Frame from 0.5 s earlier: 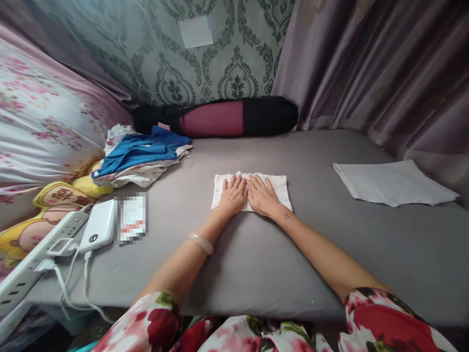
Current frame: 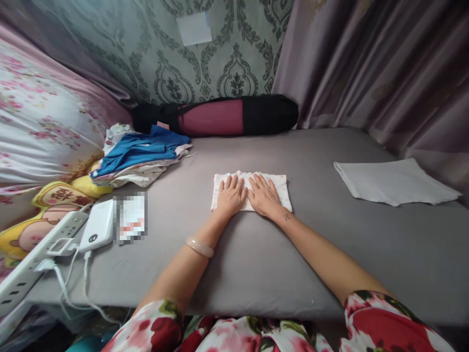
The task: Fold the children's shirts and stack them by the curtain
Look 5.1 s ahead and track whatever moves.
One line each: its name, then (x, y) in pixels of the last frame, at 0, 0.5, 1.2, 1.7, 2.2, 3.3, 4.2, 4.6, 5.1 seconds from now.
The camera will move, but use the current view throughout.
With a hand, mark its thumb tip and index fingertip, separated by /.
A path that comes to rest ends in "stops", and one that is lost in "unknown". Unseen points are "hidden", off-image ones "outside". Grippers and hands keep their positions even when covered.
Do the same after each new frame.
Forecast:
left hand: (246, 189)/(243, 179) (238, 187)/(228, 177) (227, 191)/(222, 180) (231, 189)/(224, 178) unknown
right hand: (250, 190)/(250, 178) (261, 189)/(266, 176) (274, 189)/(280, 178) (269, 188)/(275, 176) unknown

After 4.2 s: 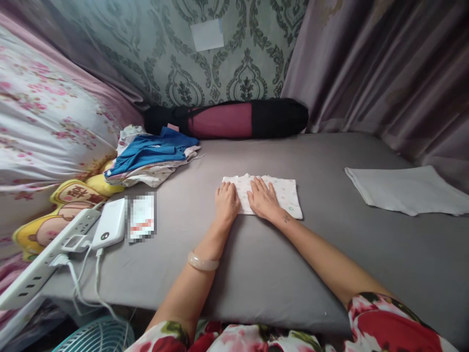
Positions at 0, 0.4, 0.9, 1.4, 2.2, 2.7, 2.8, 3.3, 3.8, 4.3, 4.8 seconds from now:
left hand: (235, 191)/(237, 188) (227, 191)/(233, 186) (214, 188)/(218, 183) (212, 188)/(216, 183) (210, 189)/(214, 182) (231, 192)/(236, 183) (234, 193)/(238, 185) (235, 192)/(239, 186) (244, 195)/(245, 187) stops

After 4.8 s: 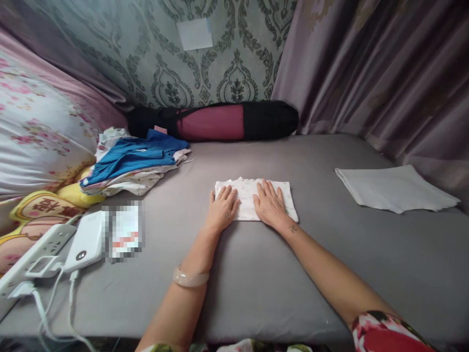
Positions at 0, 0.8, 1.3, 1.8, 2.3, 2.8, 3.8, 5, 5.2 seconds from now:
left hand: (238, 201)/(239, 191) (238, 201)/(236, 191) (238, 201)/(236, 191) (233, 197)/(229, 186) (235, 198)/(231, 188) (251, 193)/(247, 182) (251, 197)/(246, 185) (230, 184)/(231, 183) (230, 185)/(230, 185)
right hand: (256, 195)/(259, 183) (264, 193)/(271, 182) (264, 194)/(270, 183) (271, 191)/(279, 181) (271, 191)/(279, 183) (257, 193)/(259, 181) (257, 196)/(258, 184) (276, 183)/(270, 181) (275, 185)/(271, 182)

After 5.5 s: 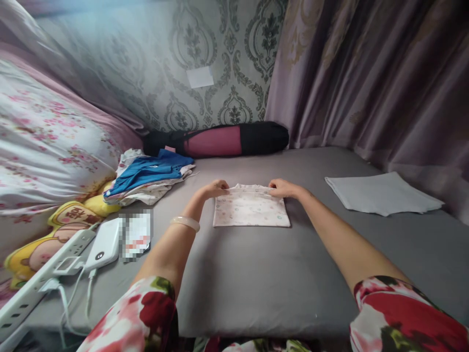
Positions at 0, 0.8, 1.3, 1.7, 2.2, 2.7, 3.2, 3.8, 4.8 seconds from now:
white patterned children's shirt: (251, 206) (251, 175) (251, 189) (249, 199) stops
left hand: (229, 193)/(229, 191) (224, 166)/(226, 164) (224, 189)/(226, 190) (221, 210)/(227, 208) (219, 218)/(227, 217) (249, 198)/(249, 190) (249, 196)/(248, 189) (246, 197)/(241, 190) (230, 193)/(226, 189)
right hand: (271, 193)/(269, 193) (278, 166)/(271, 164) (278, 186)/(273, 186) (281, 207)/(271, 206) (285, 216)/(274, 217) (252, 200)/(248, 191) (252, 198)/(248, 190) (254, 197)/(253, 189) (268, 193)/(275, 187)

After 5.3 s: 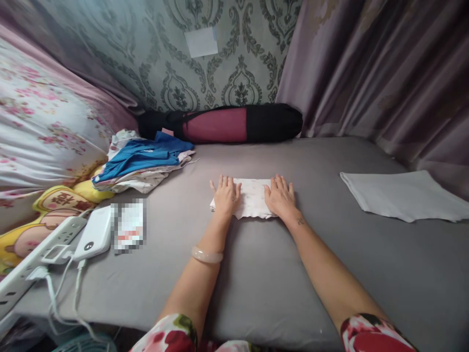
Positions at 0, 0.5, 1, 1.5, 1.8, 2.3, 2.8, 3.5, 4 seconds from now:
left hand: (239, 185)/(234, 179) (245, 190)/(238, 182) (252, 193)/(246, 184) (232, 179)/(236, 180) (210, 174)/(216, 177) (198, 177)/(203, 178) (194, 179)/(198, 179) (190, 180)/(193, 180) (196, 175)/(202, 177)
right hand: (268, 186)/(273, 179) (267, 188)/(272, 181) (257, 193)/(260, 184) (248, 190)/(253, 182) (242, 191)/(248, 181) (232, 189)/(238, 180) (229, 190)/(234, 180) (213, 190)/(218, 181) (226, 187)/(230, 178)

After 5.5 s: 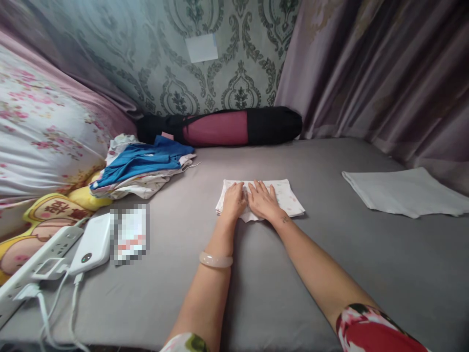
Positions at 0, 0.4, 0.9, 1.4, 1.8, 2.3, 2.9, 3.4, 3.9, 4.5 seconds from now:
right hand: (250, 193)/(249, 184) (256, 190)/(260, 181) (257, 190)/(260, 182) (262, 189)/(268, 182) (269, 185)/(276, 180) (278, 185)/(283, 180) (271, 186)/(278, 179) (265, 188)/(270, 180) (258, 191)/(261, 181) (251, 196)/(254, 186)

